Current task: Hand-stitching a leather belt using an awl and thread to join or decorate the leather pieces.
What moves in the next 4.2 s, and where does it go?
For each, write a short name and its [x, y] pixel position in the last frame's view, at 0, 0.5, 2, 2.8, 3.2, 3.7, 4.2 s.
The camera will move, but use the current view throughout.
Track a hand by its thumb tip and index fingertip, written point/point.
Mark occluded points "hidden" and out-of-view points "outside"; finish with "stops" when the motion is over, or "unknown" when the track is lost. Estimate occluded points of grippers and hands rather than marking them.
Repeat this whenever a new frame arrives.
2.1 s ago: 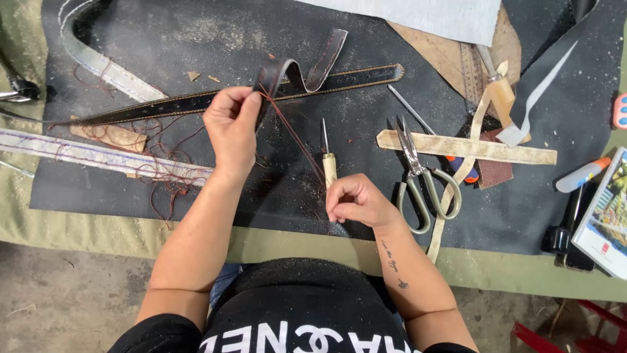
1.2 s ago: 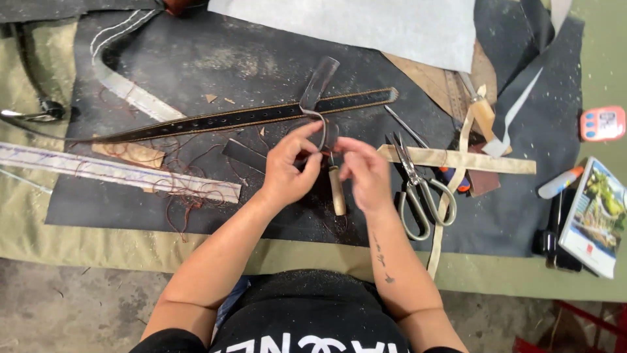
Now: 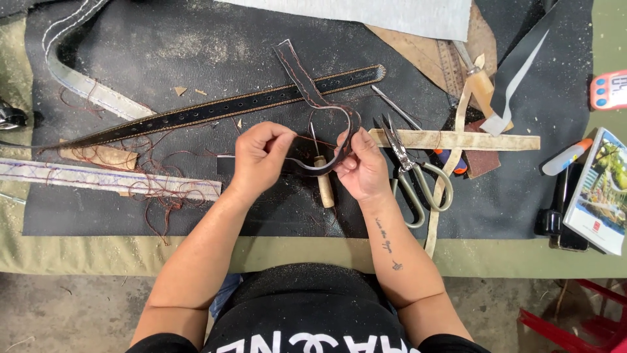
dark leather strap with red stitching: [347, 132] [353, 128] [352, 138] [268, 85] [262, 78] [279, 87] [280, 89]
wooden-handled stitching awl: [322, 173] [322, 173] [322, 173] [309, 172] [318, 156] [309, 156] [309, 154]
left hand: [289, 132]/[296, 136] [280, 127]/[287, 132] [321, 170]/[326, 164] [257, 111]/[254, 103] [250, 108]/[251, 95] [269, 117]/[277, 105] [267, 117]/[277, 106]
right hand: [355, 133]/[347, 141] [361, 133]/[355, 139] [359, 138]/[414, 104] [301, 187]/[309, 147] [322, 166]/[314, 143] [312, 165]/[309, 139] [311, 163]/[308, 138]

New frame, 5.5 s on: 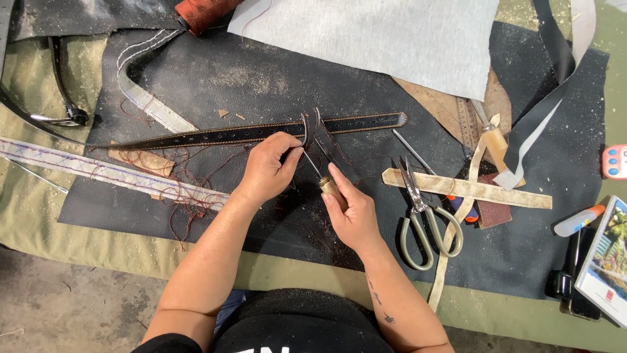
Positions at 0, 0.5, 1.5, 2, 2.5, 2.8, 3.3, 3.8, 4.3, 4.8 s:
left hand: [299, 146]/[302, 145] [300, 148]/[306, 144] [302, 153]/[303, 154] [305, 154]/[305, 155] [307, 158]/[308, 158] [304, 155]/[307, 158] [307, 157]/[308, 161] stops
right hand: [328, 195]/[330, 166] [326, 196]/[322, 173] [325, 193]/[315, 177] [324, 197]/[317, 178] stops

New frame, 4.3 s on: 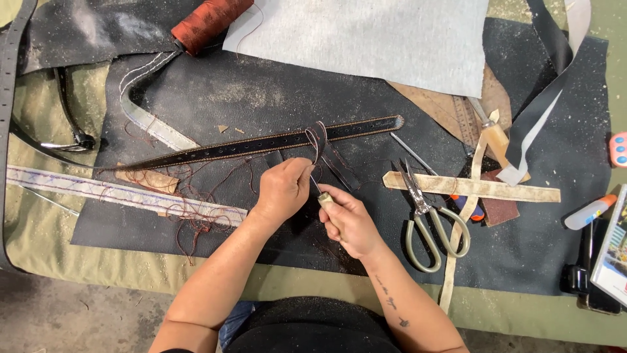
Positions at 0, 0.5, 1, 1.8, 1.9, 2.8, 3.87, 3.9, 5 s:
dark leather strap with red stitching: [317, 137] [317, 139] [320, 140] [318, 136] [318, 137] [316, 140] [361, 149] [362, 148] [341, 164]
wooden-handled stitching awl: [325, 199] [324, 201] [331, 207] [333, 205] [332, 206] [336, 206] [370, 183] [368, 183] [333, 200]
reddish-brown stitching thread: hidden hidden hidden [323, 178] hidden hidden [341, 155] [342, 157] [325, 174]
left hand: [308, 166]/[309, 168] [309, 168]/[310, 171] [311, 169]/[315, 171] [307, 169]/[315, 161] [305, 168]/[313, 162] [304, 173]/[310, 177] [303, 162]/[308, 158] [308, 164]/[312, 161] [320, 176]/[323, 179]
right hand: [327, 205]/[319, 187] [323, 208]/[320, 188] [336, 206]/[321, 190] [333, 208]/[323, 188] [332, 209]/[322, 190] [343, 205]/[321, 190] [368, 185]/[369, 168] [367, 184]/[368, 168] [329, 208]/[328, 182]

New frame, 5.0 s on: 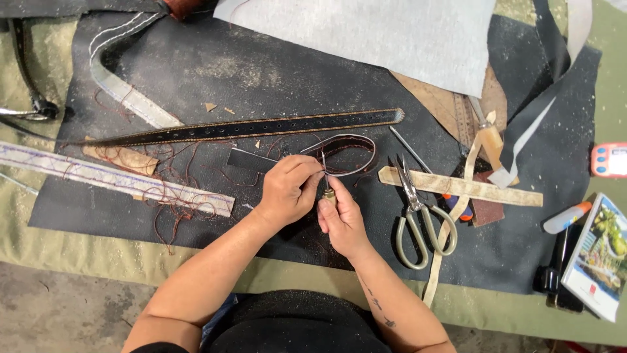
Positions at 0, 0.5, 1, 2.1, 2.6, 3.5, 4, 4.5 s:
dark leather strap with red stitching: [343, 157] [333, 152] [339, 152] [333, 153] [334, 153] [333, 151] [320, 138] [329, 135]
reddish-brown stitching thread: [324, 167] [322, 166] [326, 165] [324, 170] [324, 170] [322, 171] [296, 152] [312, 161]
left hand: [320, 169]/[322, 172] [316, 166]/[318, 167] [321, 170]/[322, 165] [316, 167]/[322, 168] [318, 169]/[320, 168] [316, 168]/[320, 169] [283, 139]/[290, 145] [301, 149]/[306, 153]

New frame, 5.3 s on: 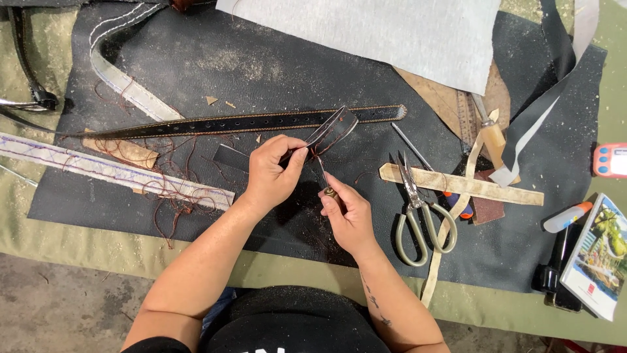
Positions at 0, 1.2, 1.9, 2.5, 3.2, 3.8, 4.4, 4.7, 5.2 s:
dark leather strap with red stitching: [331, 131] [338, 131] [329, 131] [334, 131] [335, 135] [336, 146] [346, 149] stops
wooden-handled stitching awl: [329, 191] [339, 192] [323, 198] [357, 183] [348, 191] [352, 213] [346, 213] [356, 213] [357, 214]
reddish-brown stitching thread: [315, 154] [325, 160] [311, 157] [321, 162] [325, 166] [331, 181] stops
left hand: [304, 145]/[308, 147] [306, 150]/[313, 152] [301, 145]/[308, 145] [305, 155]/[313, 158] [317, 163]/[315, 157] [328, 180]/[324, 173] stops
right hand: [326, 197]/[326, 175] [335, 197]/[331, 178] [319, 203]/[316, 185] [349, 186]/[361, 160] [337, 187]/[338, 168] [342, 189]/[341, 191] [333, 189]/[335, 192] [355, 183]/[356, 182] [348, 193]/[350, 190]

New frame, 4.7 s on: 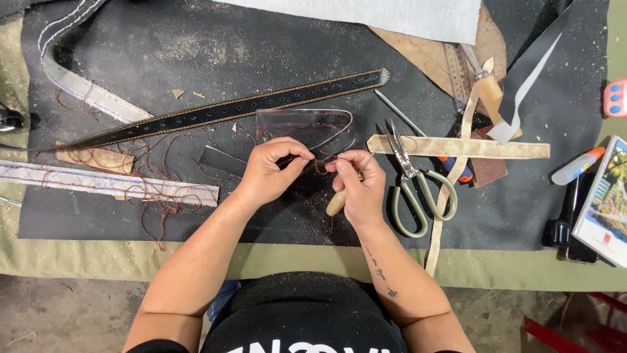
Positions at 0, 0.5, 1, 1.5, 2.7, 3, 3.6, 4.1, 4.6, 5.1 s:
dark leather strap with red stitching: [323, 129] [319, 129] [321, 128] [321, 129] [328, 131] [329, 133] [329, 133] [319, 148] [325, 132] [332, 137]
left hand: [307, 156]/[311, 156] [307, 159]/[308, 155] [308, 160]/[307, 155] [305, 155]/[307, 155] [308, 158]/[311, 158] [310, 161]/[316, 161] [314, 165]/[317, 167] [290, 139]/[292, 144] [307, 158]/[307, 161] [328, 187]/[323, 146]
right hand: [340, 161]/[341, 159] [333, 173]/[335, 169] [327, 169]/[328, 159] [329, 167]/[329, 160] [321, 170]/[319, 168] [325, 167]/[322, 164] [325, 169]/[320, 171] [329, 176]/[324, 179] [319, 175]/[329, 157] [334, 166]/[332, 167]

